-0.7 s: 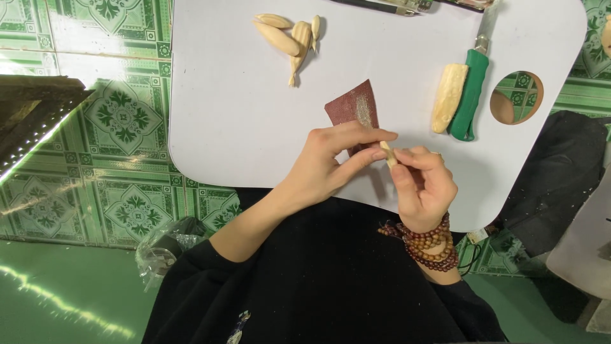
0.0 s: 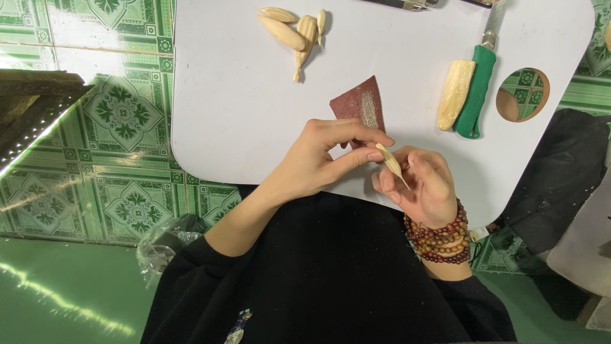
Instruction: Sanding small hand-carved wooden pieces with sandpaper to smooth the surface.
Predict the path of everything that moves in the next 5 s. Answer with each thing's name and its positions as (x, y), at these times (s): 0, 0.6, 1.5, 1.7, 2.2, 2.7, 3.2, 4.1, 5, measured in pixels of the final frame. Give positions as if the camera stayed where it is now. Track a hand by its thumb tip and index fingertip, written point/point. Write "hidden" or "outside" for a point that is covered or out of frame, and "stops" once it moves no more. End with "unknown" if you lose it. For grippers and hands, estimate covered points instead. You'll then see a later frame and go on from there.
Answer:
small slender carved wooden piece: (391, 163) (388, 160) (375, 116) (376, 121) (375, 109) (373, 104) (373, 122) (375, 105) (379, 105)
left hand: (381, 156)/(390, 146) (378, 150)/(392, 140) (365, 147)/(350, 92) (363, 150)/(351, 93) (362, 151)/(351, 93) (365, 151)/(355, 92) (365, 144)/(353, 90) (364, 148)/(358, 92) (365, 150)/(359, 93)
right hand: (411, 155)/(384, 158) (397, 156)/(379, 155) (373, 122)/(383, 125) (377, 128)/(382, 133) (375, 114)/(379, 120) (373, 112)/(377, 120) (372, 129)/(378, 137) (376, 111)/(376, 115) (377, 110)/(384, 117)

